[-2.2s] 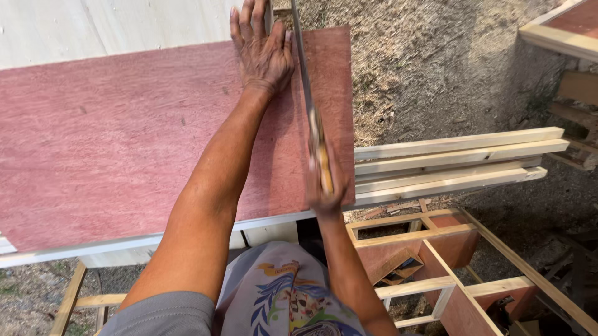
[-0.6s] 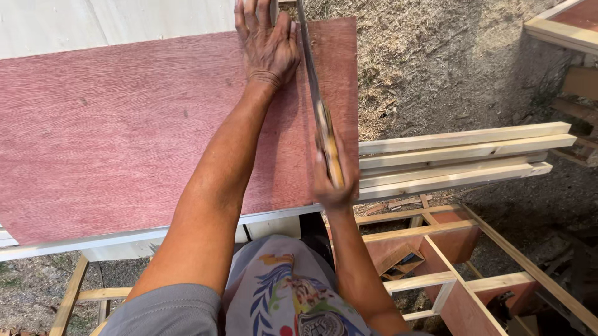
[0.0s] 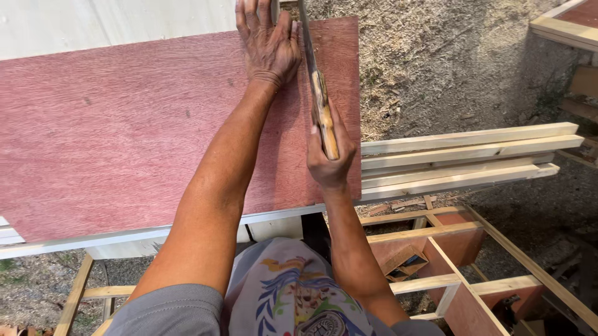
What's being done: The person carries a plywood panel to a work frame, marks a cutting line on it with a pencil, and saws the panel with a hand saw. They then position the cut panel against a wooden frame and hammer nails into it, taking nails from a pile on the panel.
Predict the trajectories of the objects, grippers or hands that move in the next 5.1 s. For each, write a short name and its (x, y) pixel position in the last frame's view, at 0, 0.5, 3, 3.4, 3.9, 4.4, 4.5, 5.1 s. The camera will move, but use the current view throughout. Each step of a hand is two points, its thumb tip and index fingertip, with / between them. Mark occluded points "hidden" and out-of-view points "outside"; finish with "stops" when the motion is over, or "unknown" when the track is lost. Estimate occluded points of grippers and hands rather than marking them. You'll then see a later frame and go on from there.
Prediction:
red plywood panel: (179, 132) (179, 132) (27, 329) (92, 284) (124, 243) (81, 235) (77, 241) (78, 235)
hand saw with wooden handle: (315, 75) (315, 76) outside outside outside (31, 297) (30, 297) (44, 265)
left hand: (295, 21)/(287, 22) (296, 21)/(289, 21) outside (41, 298)/(55, 279) (85, 250)/(96, 242) (66, 241)/(77, 237) (53, 245)/(60, 241) (36, 231)/(45, 230)
right hand: (319, 130)/(333, 103) (317, 131)/(330, 105) outside outside outside (76, 310)/(70, 288) (69, 308)/(63, 288) (75, 273)/(73, 252)

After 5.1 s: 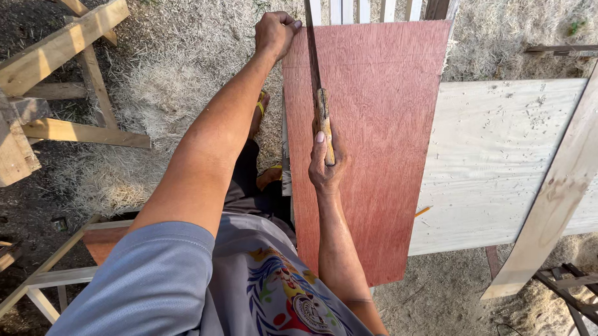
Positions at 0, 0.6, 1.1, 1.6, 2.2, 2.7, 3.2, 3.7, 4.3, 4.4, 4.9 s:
hand saw with wooden handle: (317, 79) (313, 83) (312, 75) (312, 75) (312, 66) (311, 67) (313, 94) (313, 82) (315, 79) (314, 80) (314, 103)
left hand: (306, 16)/(302, 22) (306, 18)/(299, 22) (307, 18)/(296, 18) (308, 25)/(293, 16) (301, 19)/(298, 24) (302, 35)/(294, 29) (296, 63)/(295, 52) (305, 57)/(298, 48) (306, 69)/(293, 55) (306, 72)/(293, 53) (294, 75)/(284, 53)
right hand: (323, 135)/(327, 116) (317, 136)/(324, 119) (319, 126)/(322, 110) (317, 131)/(321, 114) (315, 118)/(318, 105) (313, 118)/(317, 103) (317, 156)/(324, 138) (314, 135)/(319, 120) (313, 118)/(319, 103) (312, 119)/(318, 103) (314, 154)/(323, 135)

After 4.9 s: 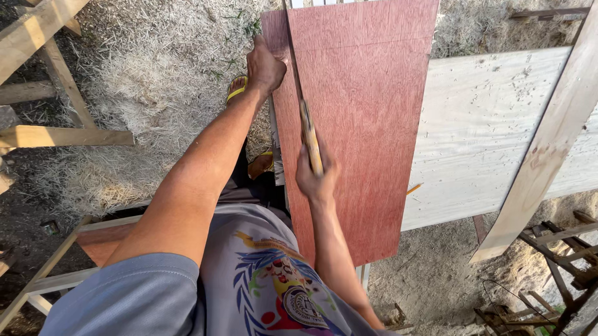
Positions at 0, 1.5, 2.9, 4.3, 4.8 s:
red plywood panel: (348, 129) (348, 129) (348, 129) (402, 188) (408, 145)
hand saw with wooden handle: (299, 89) (299, 76) (301, 78) (448, 180) (456, 228)
left hand: (276, 58)/(263, 34) (286, 52)/(271, 31) (282, 41)/(273, 19) (304, 125)/(298, 123) (274, 4)/(287, 32)
right hand: (304, 142)/(311, 122) (299, 125)/(308, 104) (304, 127)/(311, 103) (394, 192)/(423, 194) (403, 224)/(430, 234)

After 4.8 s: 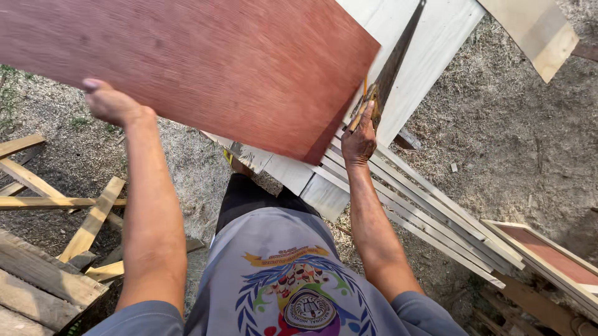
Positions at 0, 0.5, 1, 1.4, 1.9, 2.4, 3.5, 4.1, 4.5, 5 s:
red plywood panel: (206, 56) (158, 9) (321, 27) (460, 242) outside outside outside outside outside outside
hand saw with wooden handle: (391, 67) (303, 113) (326, 126) (326, 126) (326, 126) hidden hidden hidden hidden hidden
left hand: (80, 77)/(98, 81) outside (215, 10)/outside (379, 122)/(393, 124) (418, 271)/(414, 263) outside/(487, 333) outside outside outside outside
right hand: (354, 112)/(374, 94) (293, 113)/(314, 93) (371, 193)/(374, 177) (369, 308)/(380, 298) outside outside outside outside outside outside

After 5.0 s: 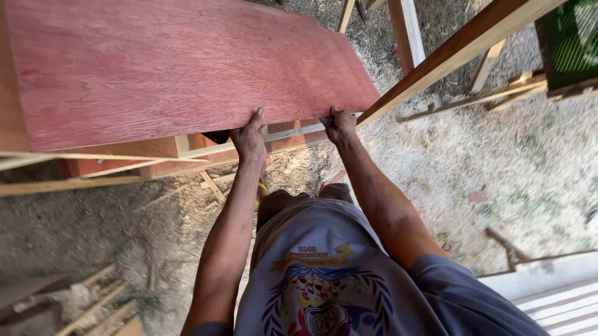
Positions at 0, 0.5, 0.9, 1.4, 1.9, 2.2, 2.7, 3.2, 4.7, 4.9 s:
red plywood panel: (192, 75) (268, 79) (260, 88) (260, 99) stops
claw hammer with black handle: hidden hidden hidden hidden (87, 137) (87, 137) (87, 137) (83, 140) (170, 176) (179, 184)
left hand: (260, 106)/(248, 100) (257, 101)/(253, 97) (253, 123)/(256, 136) (248, 133)/(254, 139) (199, 179)/(208, 184) (162, 217)/(166, 216) (114, 212)/(124, 209) (92, 186)/(99, 184) (150, 114)/(141, 111) (144, 95)/(135, 94)
right hand: (332, 100)/(332, 94) (341, 87)/(337, 88) (319, 117)/(326, 121) (279, 117)/(280, 124) (215, 164)/(215, 166) (165, 200)/(168, 203) (100, 204)/(106, 203) (86, 162)/(59, 137) (162, 164)/(173, 169) (163, 171)/(178, 165)

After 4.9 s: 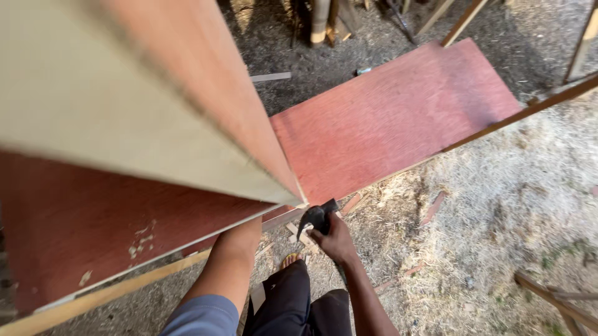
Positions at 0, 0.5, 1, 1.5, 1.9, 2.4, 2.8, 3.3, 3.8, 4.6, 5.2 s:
claw hammer with black handle: (329, 238) (324, 251) (413, 277) (394, 199) (368, 180) (386, 174) (379, 176) (373, 163) (371, 167) (348, 161) (350, 164)
clump of nails: hidden (280, 213) (360, 243) (343, 201) (333, 176) (339, 173) (340, 181) (331, 170) (327, 175) stops
left hand: (271, 149)/(256, 150) (295, 202)/(282, 207) (358, 220)/(357, 230) (355, 195)/(338, 198) (342, 175)/(319, 168) (345, 169)/(326, 161) (346, 172)/(328, 170) (338, 164)/(320, 157) (338, 170)/(306, 161) (303, 161)/(300, 160) (315, 170)/(315, 171)
right hand: (309, 226)/(318, 217) (312, 217)/(311, 221) (391, 243)/(390, 250) (391, 216)/(401, 210) (368, 189)/(372, 168) (365, 184)/(368, 171) (364, 179)/(369, 170) (362, 176)/(365, 165) (366, 181)/(363, 177) (342, 167)/(343, 168) (342, 168)/(345, 169)

